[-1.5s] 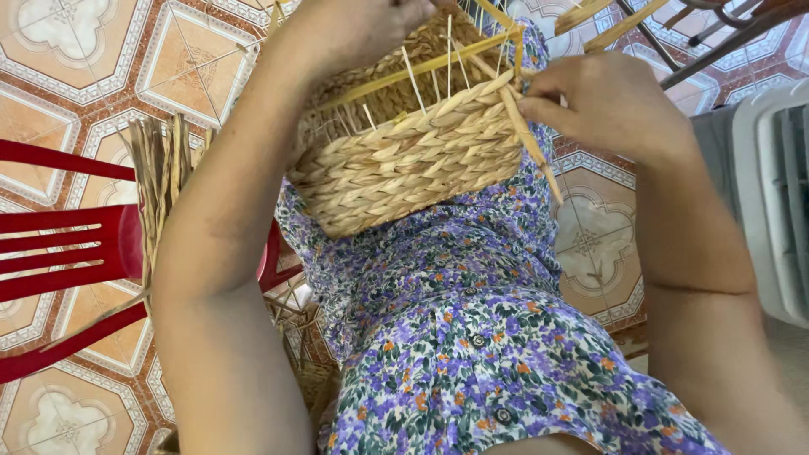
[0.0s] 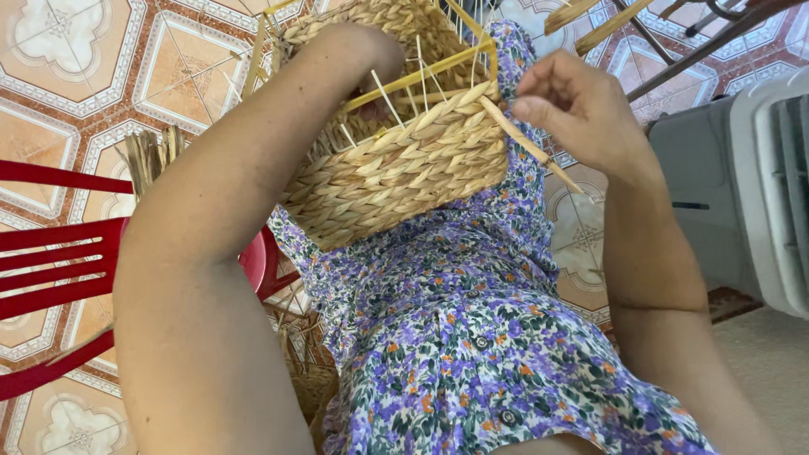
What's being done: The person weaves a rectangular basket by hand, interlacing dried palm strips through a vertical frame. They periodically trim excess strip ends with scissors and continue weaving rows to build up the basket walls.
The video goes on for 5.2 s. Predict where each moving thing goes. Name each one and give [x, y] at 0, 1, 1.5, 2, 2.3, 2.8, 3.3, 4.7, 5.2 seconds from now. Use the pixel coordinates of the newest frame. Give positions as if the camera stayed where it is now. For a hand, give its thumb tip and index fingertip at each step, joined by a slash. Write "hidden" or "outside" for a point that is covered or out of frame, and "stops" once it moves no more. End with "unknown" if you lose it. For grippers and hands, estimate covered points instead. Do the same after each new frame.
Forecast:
woven rectangular basket with yellow frame: [386, 133] [381, 124] [380, 79] [389, 75] [385, 80] [388, 82] [386, 51] [382, 22] [383, 20]
short dried palm weaving strip: [521, 136] [491, 60] [388, 54] [400, 111] [400, 134] [379, 135] [390, 131] [396, 135] [389, 142]
left hand: [375, 109]/[374, 102] [499, 24]/[470, 72] [319, 54]/[356, 68] [362, 123]/[375, 123] [385, 138]/[390, 138] [389, 142]/[390, 143] [387, 141]/[390, 142] [387, 138]/[395, 137] [370, 142]/[397, 137]
right hand: [516, 111]/[512, 100] [494, 58]/[485, 61] outside [397, 71]/[390, 70] [401, 98]/[399, 96] [388, 133]/[392, 125] [393, 131]/[397, 122] [408, 134]/[414, 131] [403, 140]/[411, 130]

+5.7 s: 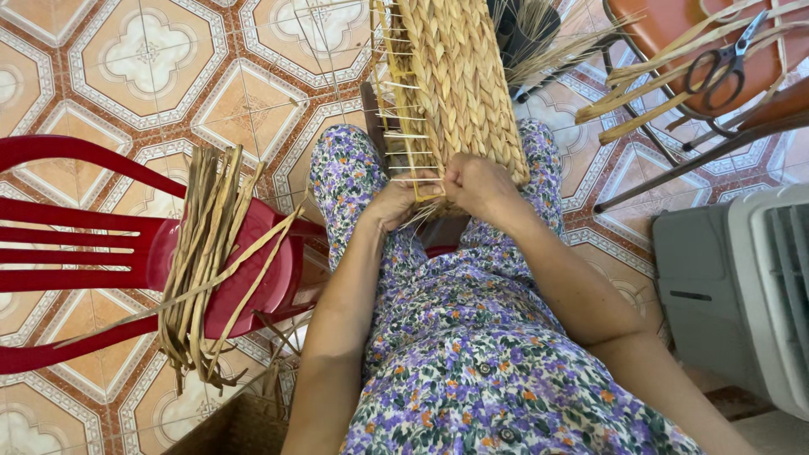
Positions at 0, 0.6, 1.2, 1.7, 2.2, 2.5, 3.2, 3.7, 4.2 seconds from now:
woven rectangular basket with yellow frame: [451, 95] [451, 99] [448, 97] [447, 100] [457, 97] [466, 94] [457, 163] [485, 141] [475, 144]
black-handled scissors: [731, 61] [731, 61] [731, 61] [731, 61] [731, 61] [731, 61] [731, 61] [731, 61] [769, 49]
left hand: [438, 190]/[440, 183] [435, 184]/[439, 179] [438, 183]/[433, 180] [422, 156]/[420, 156] [418, 209]/[417, 197] [441, 162]/[447, 151] [492, 133]/[495, 119] [406, 128]/[395, 93] [376, 180]/[333, 144]
right hand: [449, 186]/[456, 183] [447, 193]/[445, 182] [441, 193]/[442, 186] [440, 204]/[439, 183] [463, 179]/[476, 155] [498, 131]/[512, 118] [556, 163]/[560, 147] [604, 136]/[587, 135] [763, 56]/[789, 43]

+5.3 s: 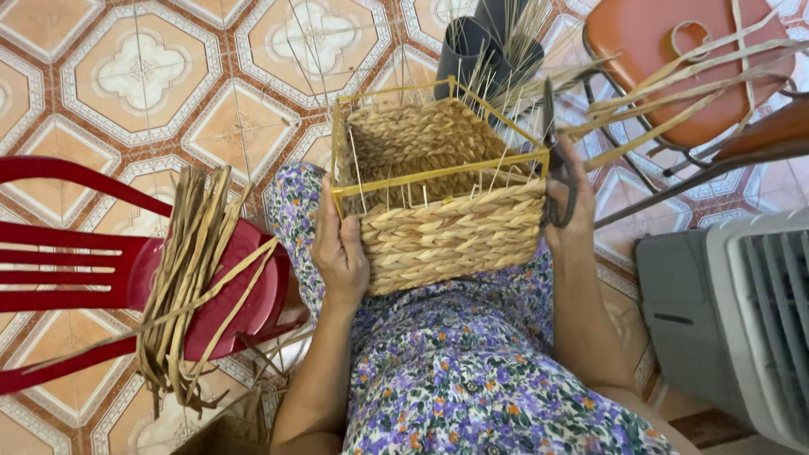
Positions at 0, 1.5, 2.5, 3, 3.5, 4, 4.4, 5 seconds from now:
woven rectangular basket with yellow frame: [442, 192] [412, 212] [407, 210] [409, 209] [405, 209] [402, 210] [405, 208] [413, 205]
black-handled scissors: [555, 154] [489, 238] [466, 225] [493, 217] [473, 238] [440, 222] [447, 218] [521, 225]
left hand: [346, 213]/[322, 179] [391, 197]/[387, 203] [388, 203]/[392, 202] [340, 170]/[339, 163] [381, 205]/[371, 201] [378, 204]/[370, 199] [379, 179]/[373, 177] [450, 194]/[448, 174]
right hand: [550, 181]/[565, 138] [497, 272]/[479, 218] [493, 235]/[451, 205] [497, 246]/[486, 200] [479, 262]/[464, 216] [444, 242]/[426, 199] [468, 236]/[434, 201] [518, 257]/[519, 207]

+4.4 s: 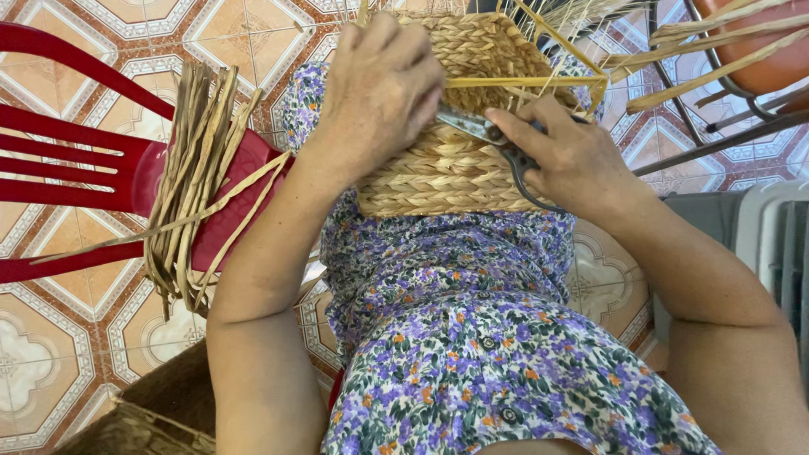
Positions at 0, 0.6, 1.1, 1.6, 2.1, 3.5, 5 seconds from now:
woven rectangular basket with yellow frame: [468, 114] [478, 112] [482, 112] [487, 112] [488, 112] [490, 113] [498, 77]
black-handled scissors: [506, 139] [593, 156] [566, 143] [572, 147] [564, 142] [593, 132] hidden
left hand: [435, 79]/[429, 76] [517, 107]/[523, 80] [525, 98]/[516, 86] [533, 90]/[520, 80] [530, 94]/[516, 85] [550, 91]/[542, 80] [418, 155]/[435, 132]
right hand: [521, 166]/[493, 117] [577, 195]/[590, 137] [556, 175]/[562, 124] [587, 172]/[571, 129] [553, 172]/[561, 123] [567, 165]/[588, 113] unknown

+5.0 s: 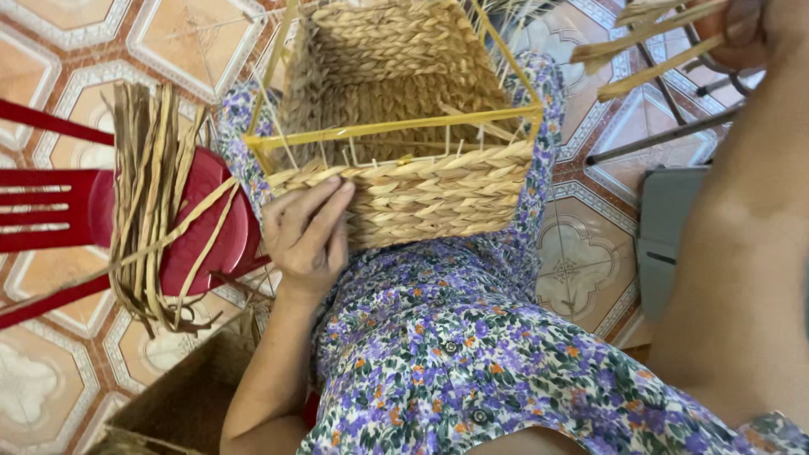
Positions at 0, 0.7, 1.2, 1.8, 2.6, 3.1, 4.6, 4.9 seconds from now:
woven rectangular basket with yellow frame: [398, 133] [398, 140] [394, 149] [395, 160] [394, 141] [398, 145] [375, 155] [367, 147]
black-handled scissors: hidden [728, 36] [728, 36] [728, 36] [728, 36] [728, 36] [744, 33] [667, 106]
left hand: [339, 207]/[347, 188] [342, 205]/[346, 173] [341, 208]/[341, 173] [353, 206]/[362, 184] [406, 163]/[413, 151] [419, 150]/[416, 144] [347, 235]/[353, 224] [344, 248]/[344, 237]

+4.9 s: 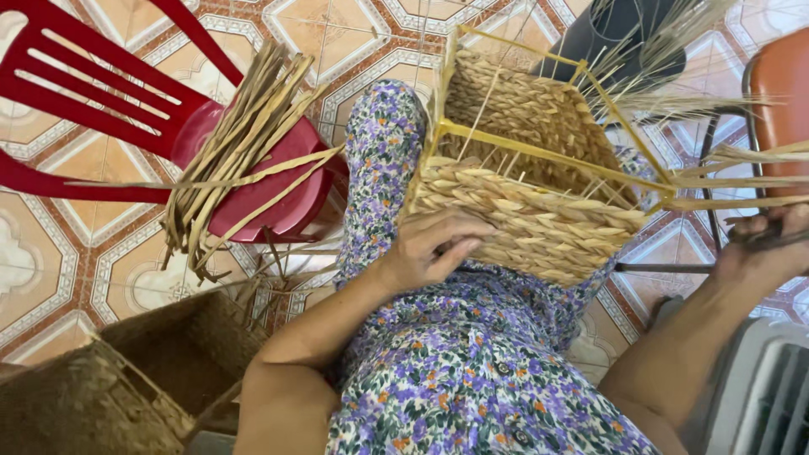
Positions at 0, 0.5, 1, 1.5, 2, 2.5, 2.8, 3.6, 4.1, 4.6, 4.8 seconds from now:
black-handled scissors: [761, 236] [703, 253] [705, 262] [715, 261] [655, 217] [493, 194] [486, 211] [412, 170] [413, 166] [516, 228] [533, 209]
long dried palm strip: hidden hidden [218, 151] [195, 115] [288, 123] [457, 136] [452, 141] [400, 169] [389, 223] [337, 61] [363, 91]
left hand: [475, 237]/[485, 226] [238, 127]/[240, 123] [231, 114]/[223, 117] [215, 33]/[227, 37] unknown
right hand: [804, 204]/[792, 207] [728, 222]/[729, 218] [718, 238]/[740, 208] [705, 235]/[735, 209] [608, 235]/[629, 202] [457, 219]/[477, 180] [463, 231]/[480, 186] [407, 209]/[406, 143] [403, 201]/[400, 145] [497, 252]/[500, 195] [501, 231]/[512, 177]

